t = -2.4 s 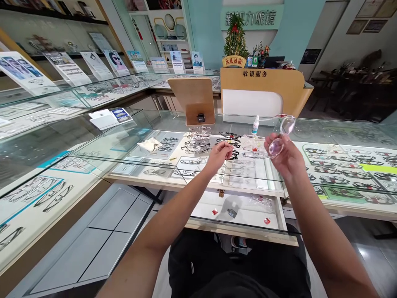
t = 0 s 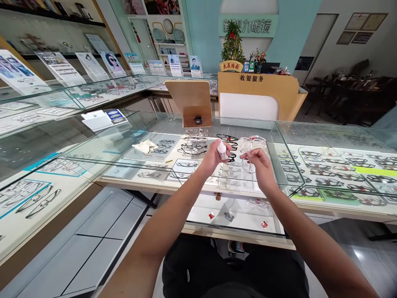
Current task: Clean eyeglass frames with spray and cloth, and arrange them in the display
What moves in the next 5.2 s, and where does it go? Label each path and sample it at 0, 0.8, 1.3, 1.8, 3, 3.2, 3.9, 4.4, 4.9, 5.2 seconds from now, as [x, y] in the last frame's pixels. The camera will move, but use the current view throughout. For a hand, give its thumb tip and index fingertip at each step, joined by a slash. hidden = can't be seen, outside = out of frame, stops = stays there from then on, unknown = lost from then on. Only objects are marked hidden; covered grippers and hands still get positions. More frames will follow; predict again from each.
clear-framed eyeglasses: [249, 157] [250, 159] [250, 162] [249, 167] [252, 156] [253, 158] [251, 158] [250, 160] [248, 161] [252, 177]
small white spray bottle: [222, 150] [236, 160] [237, 164] [232, 168] [118, 150] stops
beige cleaning cloth: [145, 147] [145, 147] [145, 147] [145, 147] [145, 147] [148, 151] [163, 164] [162, 168] [176, 165] [219, 191]
left hand: [222, 138]/[228, 152] [245, 161]/[237, 162] [245, 164]/[239, 165] [240, 168]/[233, 168] [154, 144]/[147, 140] unknown
right hand: [247, 154]/[251, 158] [250, 153]/[252, 157] [253, 155]/[255, 159] [252, 158]/[254, 162] [255, 155]/[258, 158] [255, 155]/[259, 159] [254, 155]/[256, 159] [253, 156]/[257, 160] [251, 160]/[254, 164] [253, 176]/[252, 175]

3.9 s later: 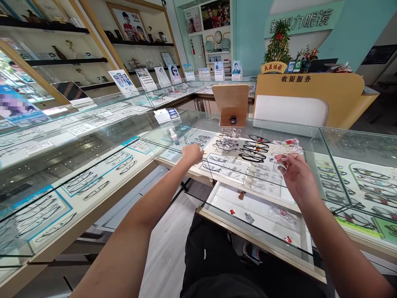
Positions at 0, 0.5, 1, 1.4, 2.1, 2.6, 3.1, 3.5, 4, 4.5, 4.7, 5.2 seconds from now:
clear-framed eyeglasses: [283, 159] [282, 160] [280, 160] [282, 174] [273, 177] [267, 173] [269, 172] [270, 177] [273, 176] [273, 171] [271, 172] [265, 177]
beige cleaning cloth: [200, 154] [199, 157] [212, 155] [247, 186] [258, 180] [258, 184] [250, 178] [256, 198] [258, 190] [252, 181] [251, 184] [254, 191]
left hand: [204, 152]/[200, 158] [201, 149]/[196, 150] [218, 146]/[210, 149] [258, 171]/[246, 169] [256, 180]/[250, 175] [257, 177]/[249, 173] [254, 173]/[252, 174] [260, 187]/[259, 185] [260, 186]/[251, 191] [253, 174]/[249, 173] [251, 175]/[250, 175] [254, 182]/[257, 182]
right hand: [287, 156]/[289, 160] [286, 156]/[289, 161] [283, 159]/[286, 164] [283, 173]/[283, 173] [278, 172]/[281, 173] [273, 175]/[275, 176] [277, 172]/[279, 174] [276, 180]/[276, 179] [278, 173]/[279, 173] [280, 172]/[281, 172] [278, 174]/[280, 176] [271, 180]/[274, 181]

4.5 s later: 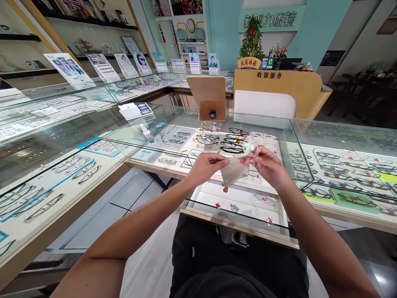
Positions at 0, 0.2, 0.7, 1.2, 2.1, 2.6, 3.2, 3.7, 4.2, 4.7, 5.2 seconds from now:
clear-framed eyeglasses: [249, 158] [248, 159] [243, 165] [245, 161] [242, 160] [239, 161] [238, 163] [240, 162] [250, 161] [253, 153] [251, 154]
beige cleaning cloth: [233, 171] [232, 174] [235, 181] [235, 176] [232, 173] [221, 173] [221, 173] [232, 176] [236, 174] [237, 168] [240, 166]
left hand: [232, 163]/[229, 164] [231, 165]/[230, 165] [234, 171]/[236, 171] [237, 163]/[231, 162] [236, 163]/[222, 154] [233, 156]/[218, 153] [231, 154]/[217, 151] [232, 168]/[227, 164] [235, 163]/[228, 163] [236, 156]/[230, 159] [236, 157]/[231, 159]
right hand: [255, 157]/[256, 158] [253, 160]/[256, 161] [248, 166]/[251, 167] [253, 163]/[256, 164] [255, 163]/[257, 164] [247, 169]/[250, 172] [243, 169]/[246, 171] [246, 167]/[251, 170] [254, 153]/[257, 157] [256, 151]/[260, 155] [256, 149]/[259, 154]

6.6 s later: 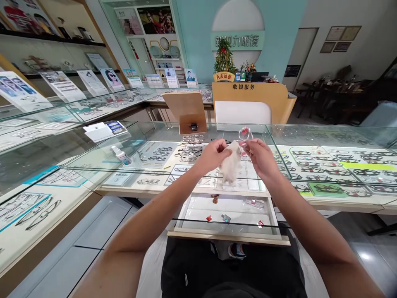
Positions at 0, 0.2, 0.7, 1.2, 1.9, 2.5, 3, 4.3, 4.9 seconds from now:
clear-framed eyeglasses: [243, 142] [254, 120] [256, 102] [248, 106] [246, 109] [248, 113] [246, 112] [229, 129] [224, 127]
beige cleaning cloth: [230, 163] [240, 139] [243, 122] [240, 131] [243, 132] [247, 135] [245, 136] [221, 127] [219, 124]
left hand: [233, 152]/[223, 153] [241, 125]/[230, 129] [246, 104]/[238, 113] [248, 117]/[239, 131] [257, 124]/[252, 131] [250, 124]/[244, 139] [244, 121]/[239, 139] [217, 113]/[222, 126] [223, 123]/[224, 120]
right hand: [245, 140]/[250, 145] [251, 115]/[256, 121] [254, 96]/[258, 105] [247, 106]/[250, 117] [251, 109]/[248, 118] [252, 112]/[254, 122] [245, 114]/[247, 124] [231, 129]/[233, 134] [225, 130]/[229, 136]

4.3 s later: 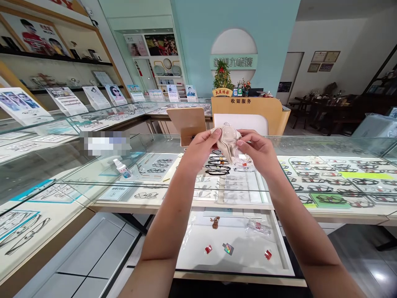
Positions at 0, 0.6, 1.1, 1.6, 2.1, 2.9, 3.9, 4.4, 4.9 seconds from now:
clear-framed eyeglasses: [234, 142] [230, 140] [233, 147] [233, 149] [232, 140] [240, 138] [236, 124] [235, 120] [233, 112]
beige cleaning cloth: [227, 141] [225, 137] [228, 148] [225, 147] [223, 142] [225, 145] [205, 141] [206, 136] [208, 125]
left hand: [223, 128]/[227, 139] [230, 137]/[229, 134] [231, 129]/[227, 143] [233, 131]/[226, 141] [221, 124]/[221, 139] [249, 145]/[233, 120] [234, 131]/[207, 116] [233, 128]/[208, 113] [231, 118]/[211, 106]
right hand: [236, 142]/[238, 147] [232, 143]/[234, 148] [235, 147]/[239, 154] [233, 145]/[237, 154] [236, 143]/[238, 147] [253, 138]/[253, 144] [250, 137]/[261, 116] [250, 133]/[259, 113] [245, 122]/[253, 107]

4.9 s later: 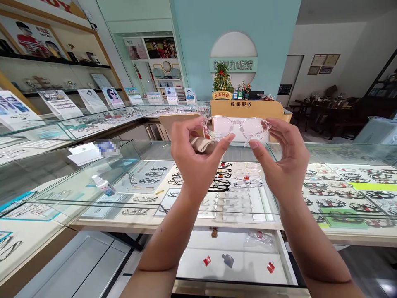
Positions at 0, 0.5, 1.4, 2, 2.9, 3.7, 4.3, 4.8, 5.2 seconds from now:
clear-framed eyeglasses: [237, 129] [237, 92] [241, 99] [238, 103] [238, 104] [239, 102] stops
beige cleaning cloth: [202, 146] [204, 113] [216, 118] [216, 118] [217, 117] [217, 117] [222, 120] stops
left hand: [234, 136]/[206, 121] [237, 104]/[206, 88] [234, 107]/[220, 97] [231, 109]/[220, 100] [233, 110]/[222, 102] [234, 109]/[221, 102] [234, 108]/[220, 95] [234, 106]/[219, 94] [238, 108]/[217, 93]
right hand: [253, 143]/[264, 122] [253, 108]/[262, 82] [253, 110]/[259, 93] [248, 110]/[254, 100] [249, 110]/[253, 101] [250, 111]/[254, 98] [251, 109]/[256, 94] [249, 108]/[255, 90] [249, 109]/[254, 94]

